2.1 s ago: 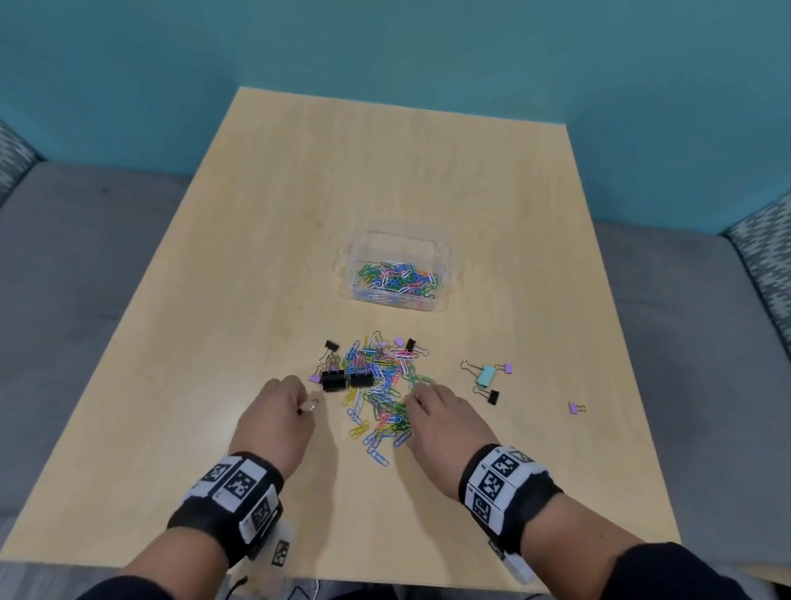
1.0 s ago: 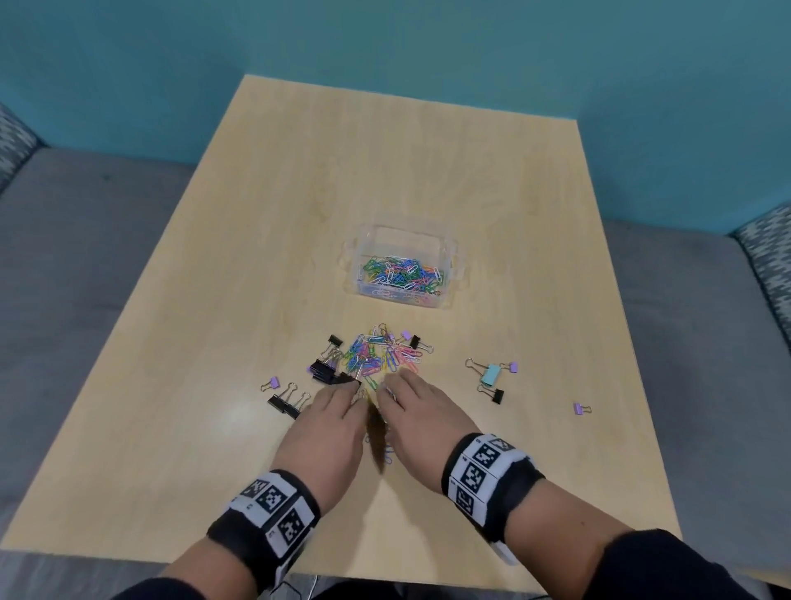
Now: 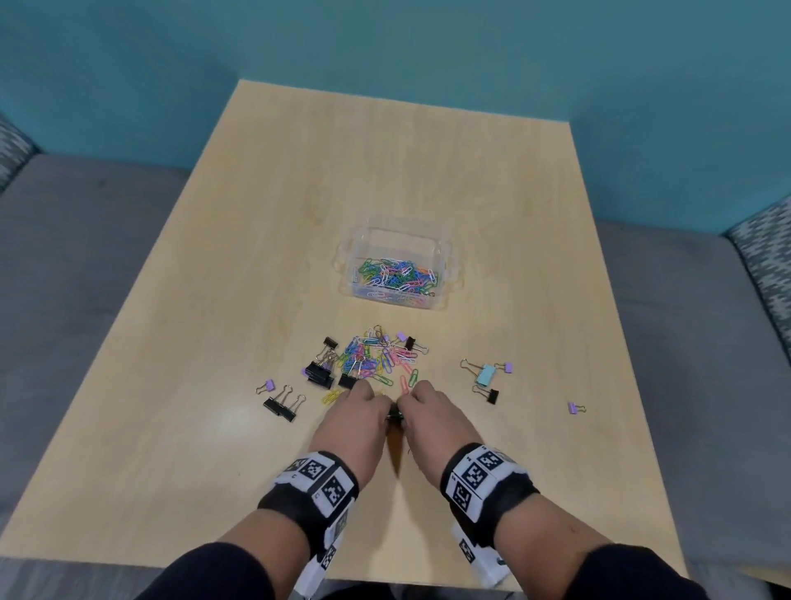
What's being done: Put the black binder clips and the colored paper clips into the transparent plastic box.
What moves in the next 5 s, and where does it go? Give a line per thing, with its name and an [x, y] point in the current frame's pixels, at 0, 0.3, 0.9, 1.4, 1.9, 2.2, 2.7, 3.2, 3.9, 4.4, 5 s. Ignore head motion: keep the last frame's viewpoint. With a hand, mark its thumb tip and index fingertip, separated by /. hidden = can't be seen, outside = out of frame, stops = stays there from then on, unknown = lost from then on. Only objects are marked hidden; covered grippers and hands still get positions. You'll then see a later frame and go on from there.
bunch of colored paper clips: [394, 414] [395, 410] [396, 398] [396, 410] [396, 419] [395, 402] [398, 409] stops
left hand: [375, 424]/[381, 422] [388, 413]/[374, 417] [372, 389]/[368, 395] [378, 266]/[377, 256] [379, 451]/[373, 399] [378, 409]/[386, 400] [374, 406]/[370, 411] [378, 359]/[382, 365] [380, 350]/[379, 343] [384, 421]/[386, 385] [379, 413]/[371, 414]
right hand: [421, 430]/[405, 417] [422, 434]/[410, 413] [437, 386]/[426, 387] [430, 263]/[430, 258] [416, 460]/[417, 403] [410, 414]/[399, 399] [426, 408]/[419, 409] [429, 386]/[428, 391] [429, 353]/[423, 340] [404, 420]/[397, 379] [436, 423]/[416, 410]

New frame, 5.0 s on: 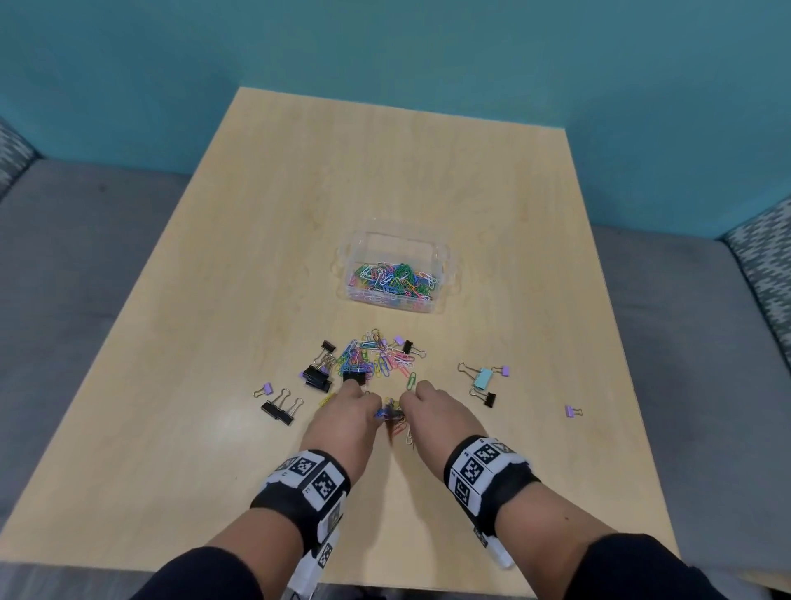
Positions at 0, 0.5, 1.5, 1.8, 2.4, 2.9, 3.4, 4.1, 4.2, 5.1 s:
bunch of colored paper clips: [393, 416] [398, 420] [381, 416] [373, 415] [370, 423] [384, 432] [385, 427] [394, 422] [396, 419] [388, 426]
left hand: [377, 417]/[368, 418] [366, 414]/[371, 416] [367, 441]/[377, 412] [365, 477]/[372, 435] [351, 464]/[349, 424] [369, 456]/[368, 415] [377, 435]/[379, 406] [368, 412]/[368, 421] [372, 412]/[372, 422] [335, 342]/[327, 338]
right hand: [433, 426]/[413, 414] [425, 409]/[425, 412] [389, 412]/[389, 367] [385, 438]/[391, 397] [390, 450]/[392, 407] [405, 441]/[392, 409] [391, 436]/[390, 403] [415, 412]/[420, 414] [418, 407]/[419, 409] [407, 367]/[404, 350]

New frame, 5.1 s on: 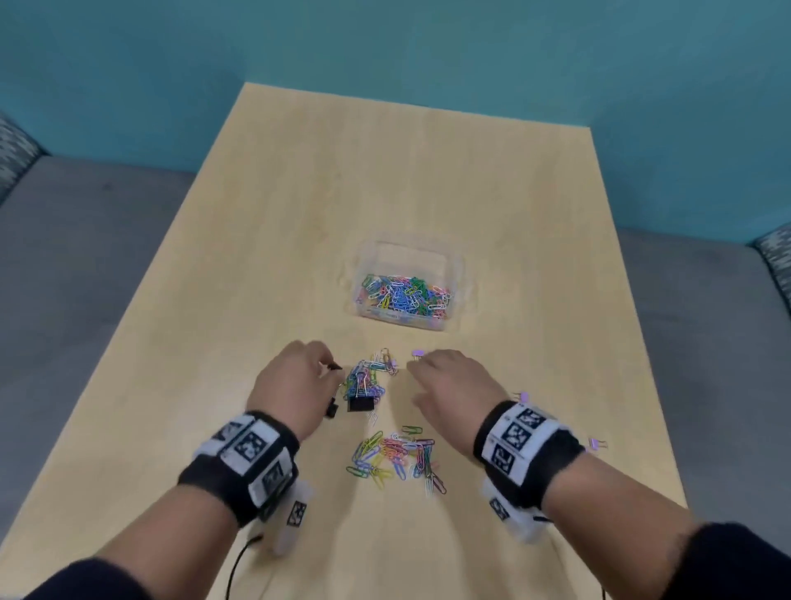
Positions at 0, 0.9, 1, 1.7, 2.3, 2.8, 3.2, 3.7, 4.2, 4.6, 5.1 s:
large black binder clip: [361, 403] [349, 403] [321, 412] [260, 400] stops
small purple binder clip: hidden hidden [391, 366] [391, 366] [391, 366] [390, 385] [392, 399] [423, 405] [456, 412] [482, 417] [482, 417]
left hand: [341, 367]/[333, 361] [352, 415]/[342, 408] [315, 409]/[309, 403] [320, 409]/[315, 396] [374, 427]/[366, 400] [376, 432]/[375, 407] [386, 404]/[381, 393] [366, 405]/[370, 402] [395, 409]/[397, 384] [389, 489]/[387, 441] [382, 476]/[369, 416]
right hand: [419, 395]/[415, 375] [433, 437]/[429, 424] [443, 447]/[437, 433] [459, 475]/[451, 463] [449, 475]/[439, 459] [441, 459]/[432, 446] [402, 397]/[403, 396] [402, 397]/[399, 393] [482, 414]/[475, 407] [445, 496]/[435, 480] [400, 475]/[415, 412]

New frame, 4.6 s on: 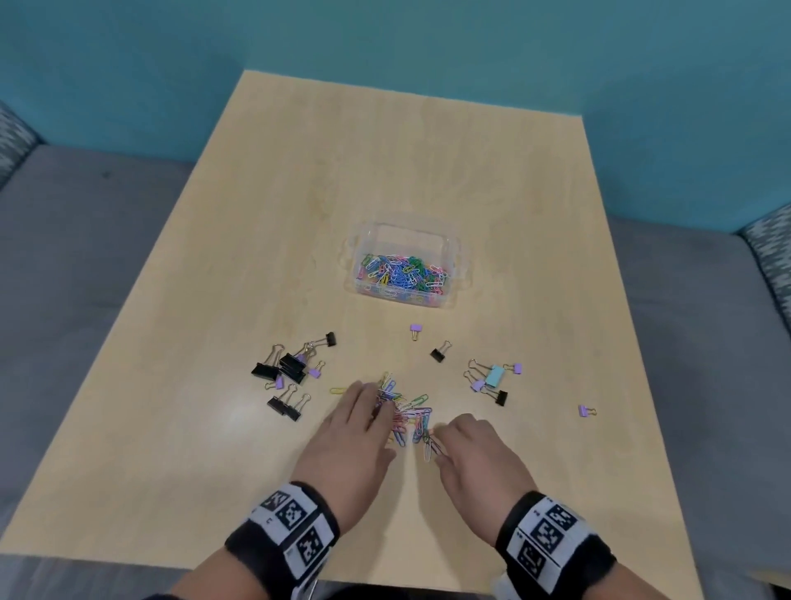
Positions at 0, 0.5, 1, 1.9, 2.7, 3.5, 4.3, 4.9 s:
bunch of colored paper clips: [409, 417] [392, 411] [387, 397] [396, 403] [396, 413] [394, 411] [395, 395] [396, 398]
left hand: [390, 451]/[387, 408] [383, 441]/[369, 385] [364, 405]/[374, 405] [367, 397]/[376, 391] [390, 247]/[391, 240] [365, 443]/[361, 379] [376, 385]/[380, 386] [371, 317]/[372, 314]
right hand: [443, 456]/[433, 443] [399, 439]/[414, 381] [423, 412]/[400, 396] [422, 386]/[422, 390] [434, 250]/[435, 244] [426, 445]/[429, 390] [417, 404]/[418, 396] [426, 320]/[428, 321]

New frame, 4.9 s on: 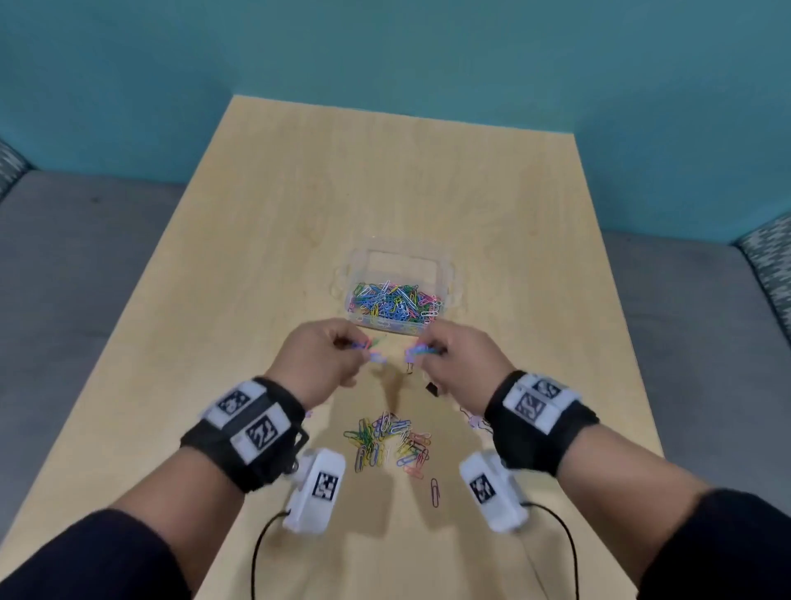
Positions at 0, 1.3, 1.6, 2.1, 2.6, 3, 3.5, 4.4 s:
bunch of colored paper clips: [389, 443] [394, 461] [395, 459] [396, 444] stops
left hand: [362, 356]/[363, 353] [363, 481]/[359, 430] [383, 476]/[367, 430] [381, 442]/[383, 441] [378, 427]/[374, 432] [371, 318]/[366, 324] [370, 379]/[372, 361] [365, 445]/[366, 447]
right hand: [420, 358]/[421, 359] [439, 496]/[432, 444] [421, 481]/[428, 440] [419, 452]/[410, 447] [416, 430]/[424, 436] [424, 335]/[424, 342] [434, 384]/[428, 382] [428, 454]/[418, 451]

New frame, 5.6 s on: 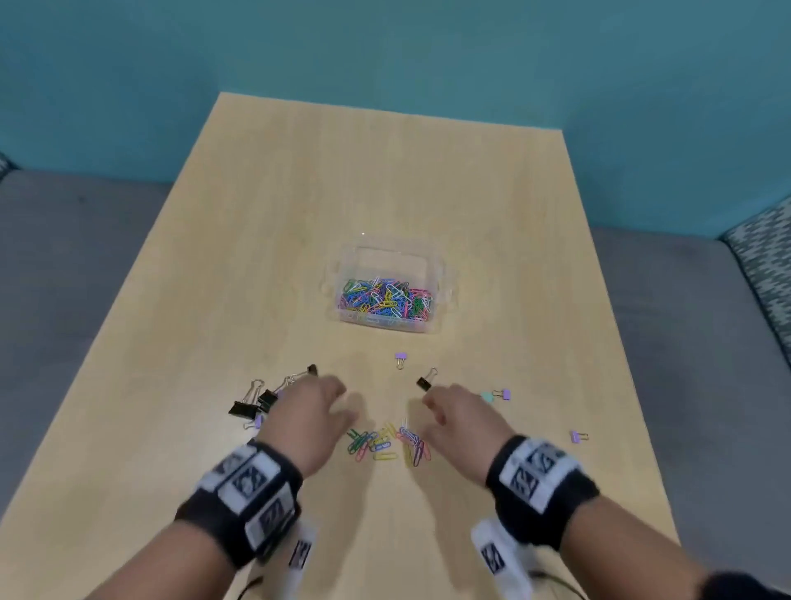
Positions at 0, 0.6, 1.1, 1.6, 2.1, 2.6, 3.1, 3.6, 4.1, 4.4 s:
bunch of colored paper clips: [387, 444] [383, 428] [388, 432] [390, 436] [390, 436] [388, 431] [392, 428] [384, 424] [379, 411] [372, 435]
left hand: [356, 410]/[345, 394] [369, 432]/[372, 430] [348, 435]/[359, 435] [339, 404]/[346, 398] [343, 325]/[347, 312] [379, 441]/[385, 410] [380, 422]/[375, 425] [374, 414]/[366, 425] [372, 401]/[365, 414] [370, 384]/[360, 399]
right hand: [424, 425]/[423, 405] [407, 439]/[394, 434] [419, 427]/[415, 434] [428, 391]/[425, 394] [424, 326]/[421, 310] [404, 442]/[392, 419] [420, 429]/[410, 430] [407, 423]/[409, 422] [411, 435]/[405, 399] [411, 401]/[412, 399]

